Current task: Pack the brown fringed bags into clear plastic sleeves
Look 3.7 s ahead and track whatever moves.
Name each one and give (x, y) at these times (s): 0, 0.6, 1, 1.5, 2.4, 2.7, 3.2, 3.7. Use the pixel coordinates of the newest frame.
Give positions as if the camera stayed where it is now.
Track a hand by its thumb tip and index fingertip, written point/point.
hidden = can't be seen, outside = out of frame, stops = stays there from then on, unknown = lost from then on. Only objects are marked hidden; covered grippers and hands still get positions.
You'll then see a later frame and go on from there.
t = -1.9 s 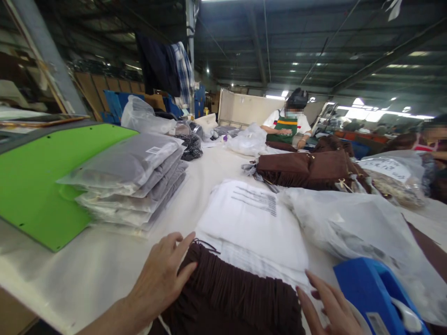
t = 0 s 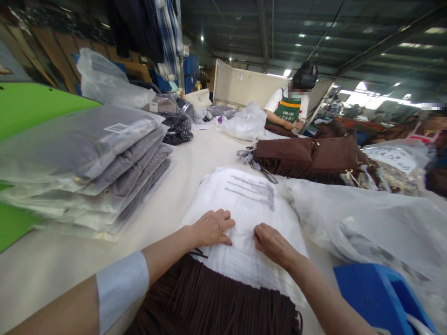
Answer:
brown fringed bag: (220, 312) (220, 312) (220, 312) (220, 312) (220, 312) (217, 331) (214, 326) outside
clear plastic sleeve with printed text: (244, 212) (241, 209) (240, 205) (250, 215) (245, 232) stops
left hand: (229, 244)/(229, 230) (250, 256)/(248, 230) (254, 234)/(255, 236) (204, 204)/(210, 208) (179, 235)/(181, 231) (174, 241)/(178, 237) (174, 247)/(177, 254) (176, 287)/(177, 267)
right hand: (259, 237)/(255, 241) (254, 230)/(259, 235) (258, 227)/(263, 237) (300, 254)/(289, 251) (292, 290)/(291, 293) (298, 297)/(293, 298) unknown

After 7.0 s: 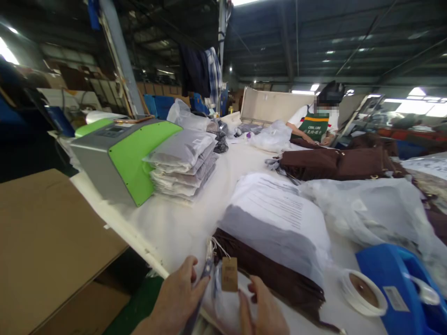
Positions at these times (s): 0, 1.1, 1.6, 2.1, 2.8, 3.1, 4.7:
brown fringed bag: (269, 265) (256, 254) (246, 223) (246, 223) (246, 223) (246, 223) (263, 257)
clear plastic sleeve with printed text: (276, 223) (268, 213) (280, 206) (293, 198) (293, 198) (293, 198) (275, 217)
plastic-wrapped strap: hidden hidden hidden hidden (417, 231) (439, 238) (267, 253)
left hand: (200, 276)/(198, 267) (240, 248)/(249, 250) (336, 258)/(344, 264) (365, 238)/(374, 246) (384, 235)/(399, 226) (399, 237)/(395, 240) (244, 238)/(244, 238)
right hand: (252, 294)/(258, 280) (327, 274)/(321, 263) (380, 226)/(379, 226) (403, 217)/(397, 219) outside outside (288, 267)/(288, 266)

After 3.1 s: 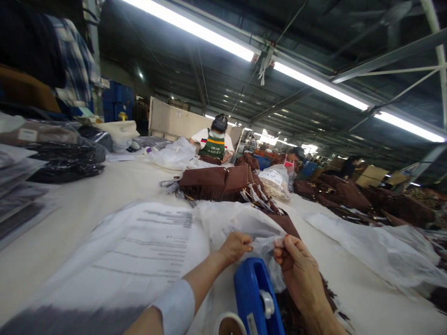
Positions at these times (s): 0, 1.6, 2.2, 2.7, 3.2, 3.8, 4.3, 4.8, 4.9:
brown fringed bag: (77, 322) outside outside outside outside outside outside (121, 332) (128, 323)
clear plastic sleeve with printed text: (129, 262) (113, 301) (111, 296) (111, 319) (111, 319) (104, 319) (108, 322) (105, 318) (114, 308)
plastic-wrapped strap: (265, 246) outside outside outside outside hidden hidden hidden hidden
left hand: (252, 247)/(250, 250) outside outside unknown
right hand: (285, 236)/(283, 242) outside outside outside outside outside outside outside outside

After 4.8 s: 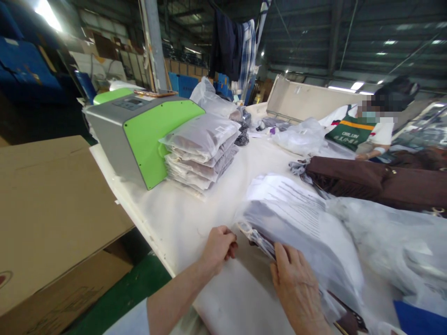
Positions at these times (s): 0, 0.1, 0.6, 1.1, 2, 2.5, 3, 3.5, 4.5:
brown fringed bag: (297, 256) (296, 254) (286, 247) (276, 239) (270, 233) (270, 236) (270, 235) (269, 236) (274, 238)
clear plastic sleeve with printed text: (300, 242) (302, 240) hidden hidden (263, 234) (263, 235) (263, 235) (262, 236) (266, 237)
right hand: (280, 259)/(274, 250) (277, 259)/(272, 249) (279, 266)/(264, 253) (257, 264)/(250, 253) (333, 307)/(346, 302) (353, 296)/(338, 298) (350, 279)/(342, 292) (345, 283)/(343, 289) (344, 286)/(340, 289)

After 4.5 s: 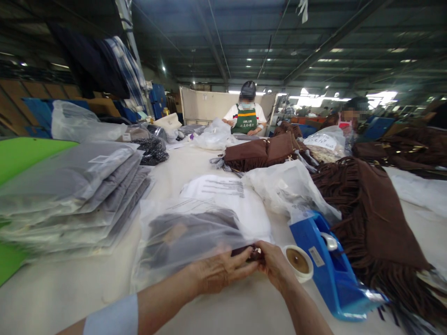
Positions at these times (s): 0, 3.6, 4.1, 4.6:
brown fringed bag: (196, 244) (198, 225) (198, 257) (195, 268)
clear plastic sleeve with printed text: (194, 247) (195, 251) (192, 295) (190, 304)
left hand: (231, 273)/(258, 265) (106, 291)/(142, 266) outside outside

